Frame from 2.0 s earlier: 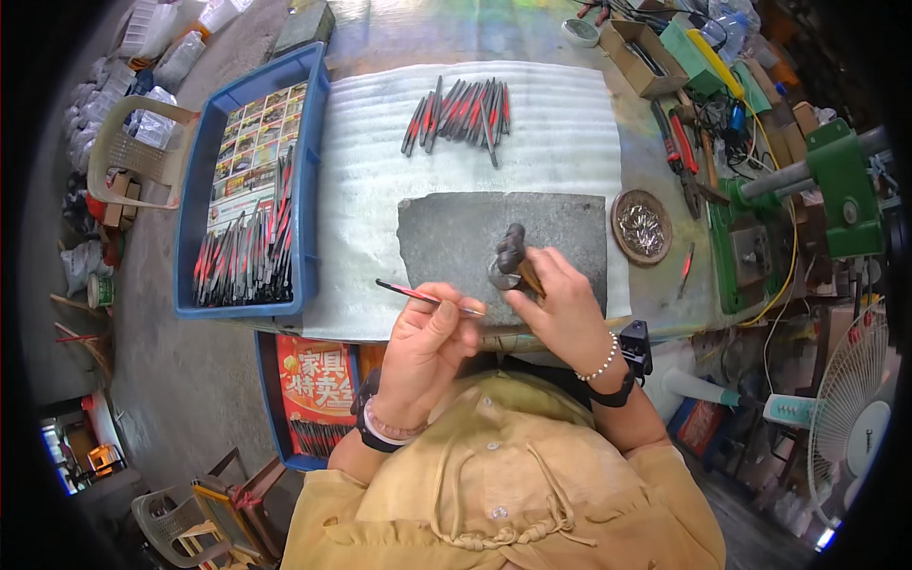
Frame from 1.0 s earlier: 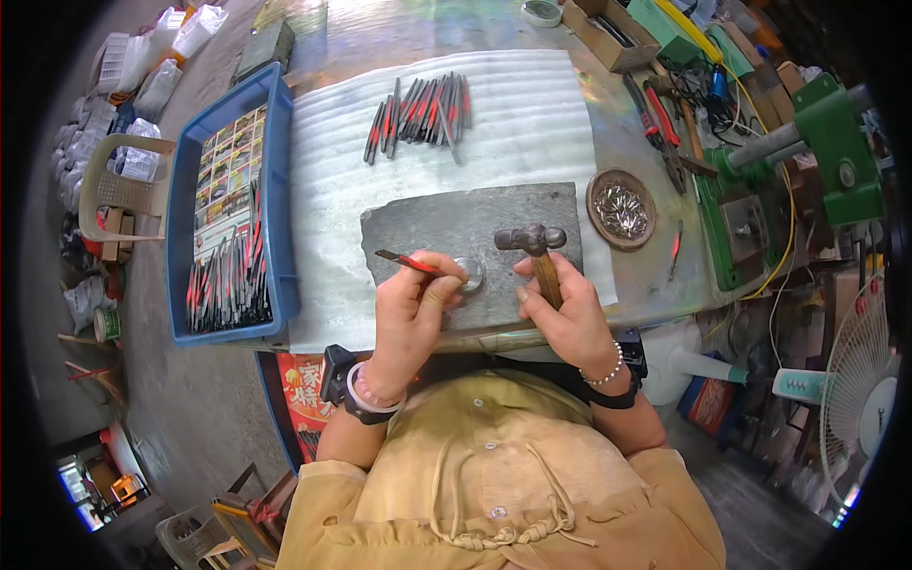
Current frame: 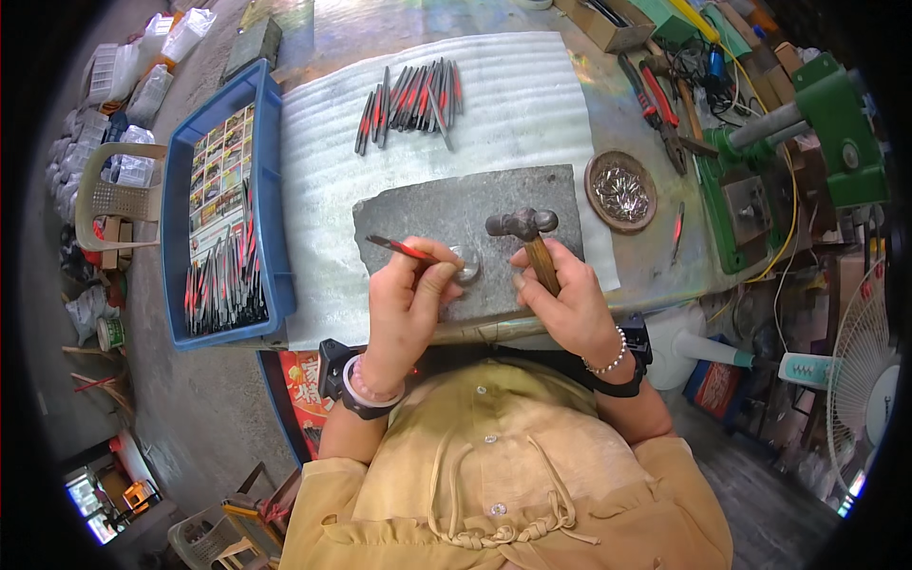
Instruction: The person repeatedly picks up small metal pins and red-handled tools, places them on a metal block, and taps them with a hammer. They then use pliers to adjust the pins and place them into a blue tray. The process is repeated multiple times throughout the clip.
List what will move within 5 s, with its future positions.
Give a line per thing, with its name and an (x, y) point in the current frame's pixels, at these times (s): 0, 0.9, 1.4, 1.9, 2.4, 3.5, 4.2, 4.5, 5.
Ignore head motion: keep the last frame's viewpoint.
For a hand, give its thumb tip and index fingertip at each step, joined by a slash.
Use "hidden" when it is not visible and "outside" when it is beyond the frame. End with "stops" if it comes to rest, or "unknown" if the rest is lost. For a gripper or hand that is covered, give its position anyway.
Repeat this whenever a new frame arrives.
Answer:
ball-peen hammer with wooden handle: (534, 249) (535, 251) (529, 274) (562, 246) (541, 304) (554, 310) (566, 313) (545, 241) (533, 255)
red and black tweezers: (413, 252) (418, 258) (444, 263) (471, 269) (476, 270) (485, 265) (483, 266) (381, 262) (409, 283)
left hand: (446, 262)/(450, 261) (447, 264)/(452, 263) (461, 289)/(471, 270) (472, 278)/(472, 269) (482, 276)/(475, 269) (482, 273)/(473, 270) (466, 276)/(476, 265) (400, 269)/(433, 281) (429, 291)/(443, 298)
right hand: (520, 279)/(519, 260) (520, 278)/(520, 259) (492, 308)/(494, 282) (554, 310)/(541, 216) (571, 353)/(550, 285) (582, 354)/(568, 279) (583, 359)/(573, 285) (561, 277)/(558, 230) (687, 245)/(691, 235)

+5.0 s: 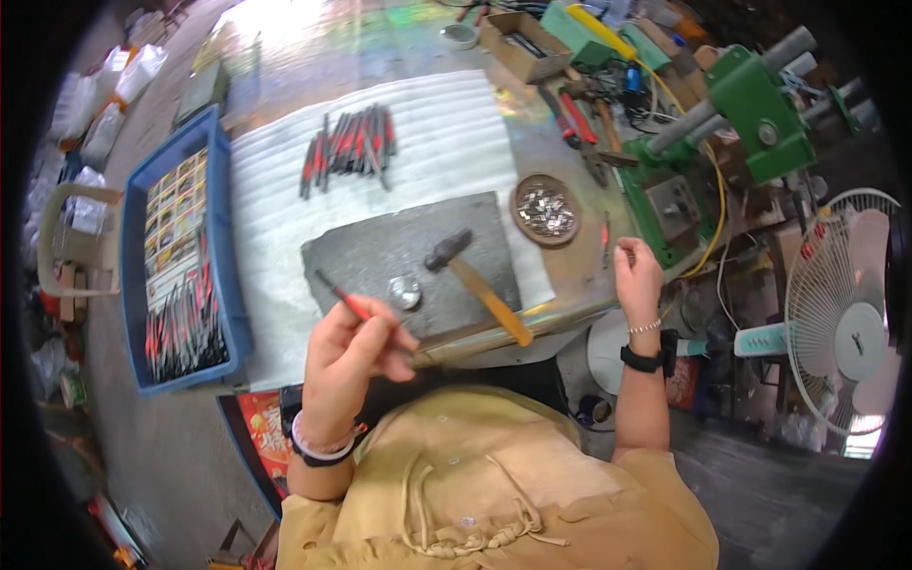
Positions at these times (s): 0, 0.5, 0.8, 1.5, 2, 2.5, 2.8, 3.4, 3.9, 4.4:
red and black tweezers: (358, 309) (391, 342) (431, 342) (443, 365) (441, 368) (440, 389) (443, 380) (448, 380) (452, 385) (461, 393)
red and black tweezers: (606, 237) (582, 294) (560, 342) (455, 357) (452, 361) (451, 355) (444, 375) (439, 381) (442, 387) (458, 397)
left hand: (376, 314)/(389, 321) (400, 343)/(413, 333) (436, 345)/(449, 336) (444, 379)/(448, 362) (444, 385)/(447, 364) (454, 384)/(452, 382) (443, 337)/(457, 350) (432, 339)/(453, 354) (433, 348)/(457, 358) (438, 359)/(466, 362)
right hand: (616, 249)/(619, 240) (610, 227)/(616, 228) (563, 321)/(560, 306) (446, 363)/(454, 352) (445, 371)/(446, 353) (450, 363)/(461, 364) (446, 309)/(466, 322) (445, 311)/(465, 325) (448, 318)/(466, 331) (447, 332)/(463, 346)

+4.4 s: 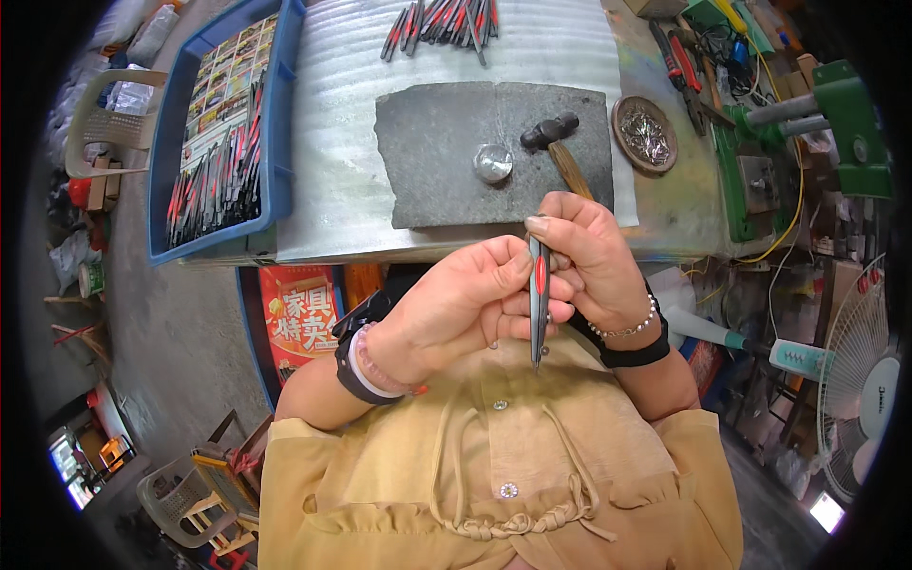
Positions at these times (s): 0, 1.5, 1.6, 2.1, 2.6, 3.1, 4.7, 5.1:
ball-peen hammer with wooden handle: (564, 162) (564, 162) (564, 162) (564, 162) (564, 162) (573, 171) (604, 175) (663, 125)
red and black tweezers: (539, 292) (336, 126) (337, 125) (341, 113) (392, 37) stops
red and black tweezers: (546, 289) (695, 187) (693, 186) (687, 169) stops
red and black tweezers: hidden hidden hidden hidden hidden hidden (448, 265) (429, 238)
left hand: (520, 246)/(549, 259) (345, 127)/(346, 132) (345, 126)/(344, 131) (353, 115)/(339, 116) (396, 52)/(377, 54) (386, 55)/(382, 58) (488, 267)/(499, 241) (436, 205)/(430, 187)
right hand: (538, 216)/(551, 238) (698, 156)/(698, 168) (696, 155)/(697, 167) (700, 163)/(704, 161) (639, 203)/(641, 195) (591, 219)/(597, 201) (572, 199)/(566, 205) (647, 143)/(657, 143)

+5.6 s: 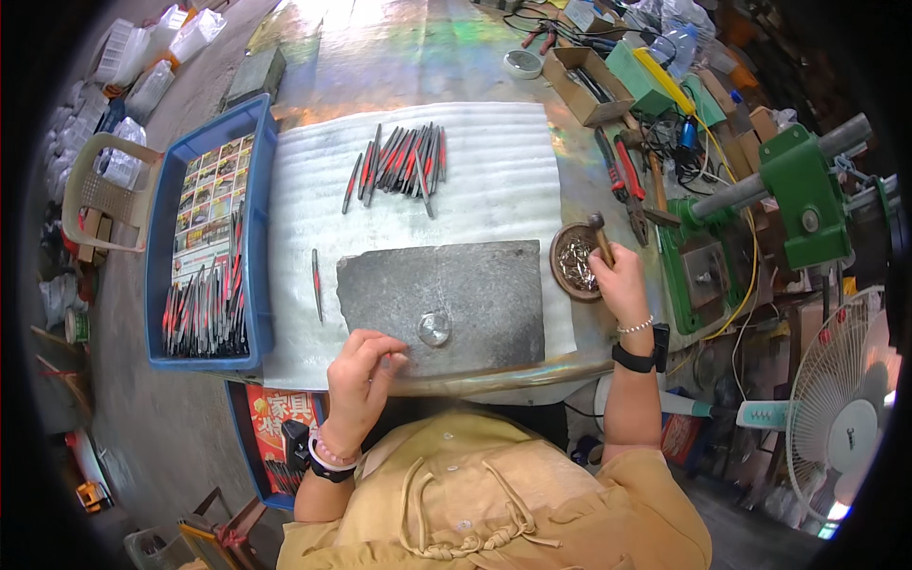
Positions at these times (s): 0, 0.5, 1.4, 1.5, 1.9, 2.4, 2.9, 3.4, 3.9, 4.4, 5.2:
ball-peen hammer with wooden handle: (603, 242) (635, 252) (513, 373) (509, 372) (511, 368) (512, 355) (453, 317) (507, 306) (503, 316) (503, 317) (451, 341)
red and black tweezers: (371, 371) (360, 349) (407, 387) (405, 387) (412, 378) (401, 379) (360, 352) (380, 329) (384, 331) (409, 349) (421, 335)
left hand: (399, 353)/(397, 347) (388, 355)/(388, 351) (408, 389)/(431, 387) (405, 387)/(428, 386) (412, 378)/(436, 377) (398, 378)/(419, 378) (376, 356)/(384, 351) (412, 334)/(417, 332) (416, 336)/(419, 334) (426, 342)/(427, 336) (421, 342)/(432, 324)
right hand: (593, 256)/(597, 262) (619, 258)/(616, 258) (458, 409)/(457, 409) (453, 406)/(455, 406) (455, 397)/(461, 392) (461, 389)/(472, 351) (447, 343)/(447, 307) (493, 331)/(485, 307) (487, 338)/(480, 313) (485, 341)/(480, 317) (411, 360)/(430, 341)

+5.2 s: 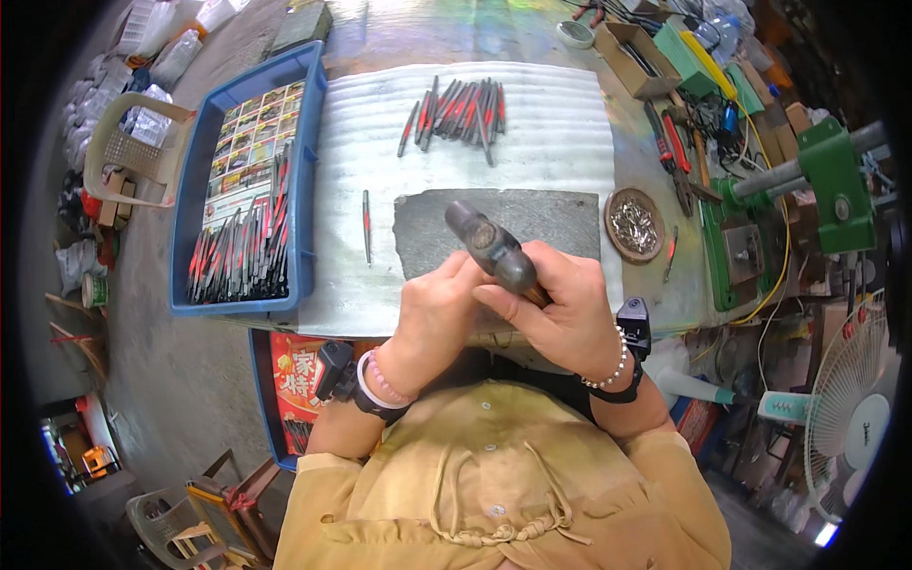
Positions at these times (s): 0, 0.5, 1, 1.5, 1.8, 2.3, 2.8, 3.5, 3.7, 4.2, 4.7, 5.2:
ball-peen hammer with wooden handle: (519, 279) (592, 265) (566, 282) (557, 288) (546, 295) (597, 277) (554, 278) stops
red and black tweezers: (671, 249) (671, 249) (671, 249) (671, 249) (671, 249) (671, 249) (671, 249) (674, 246) (680, 249) (585, 387) (552, 351) (551, 351)
red and black tweezers: (481, 277) (489, 268) (491, 266) (492, 266) (493, 269) (462, 258) (427, 264) (474, 297) (474, 298) (521, 332) (531, 355) (534, 356)
left hand: (479, 286)/(493, 266) (481, 276)/(488, 268) (497, 274)/(488, 269) (493, 274)/(485, 271) (490, 270)/(486, 266) (484, 268)/(486, 264) (442, 277)/(457, 266) (472, 281)/(493, 273) (476, 288)/(495, 282) (528, 358)/(539, 322) (525, 376)/(540, 350) (527, 378)/(534, 351)
right hand: (482, 293)/(502, 274) (596, 314)/(590, 226) (576, 333)/(564, 256) (579, 342)/(580, 278) (578, 329)/(571, 262) (594, 321)/(598, 248) (588, 290)/(596, 257) (674, 239)/(679, 243) (682, 243)/(685, 245) (593, 364)/(587, 353) (544, 353)/(542, 341) (535, 360)/(542, 343)

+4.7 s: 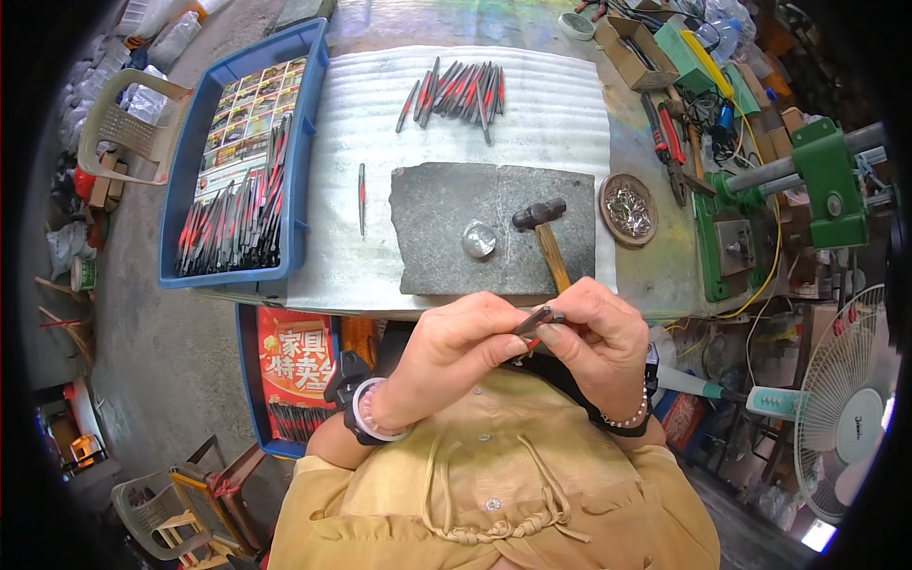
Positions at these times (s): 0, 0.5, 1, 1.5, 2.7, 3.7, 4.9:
red and black tweezers: (550, 319) (550, 318) (553, 327) (542, 352) (528, 373) (548, 360) (673, 242)
red and black tweezers: (527, 326) (530, 328) (534, 338) (528, 354) (521, 375) (541, 367) (470, 314)
left hand: (521, 348)/(536, 321) (522, 350)/(530, 323) (530, 361)/(535, 334) (527, 372)/(524, 355) (516, 332)/(529, 348) (544, 333)/(552, 346) (461, 319)/(454, 298)
right hand: (541, 323)/(540, 310) (532, 331)/(539, 313) (535, 345)/(543, 327) (524, 356)/(534, 346) (534, 308)/(548, 323) (558, 304)/(566, 321) (618, 307)/(617, 291)

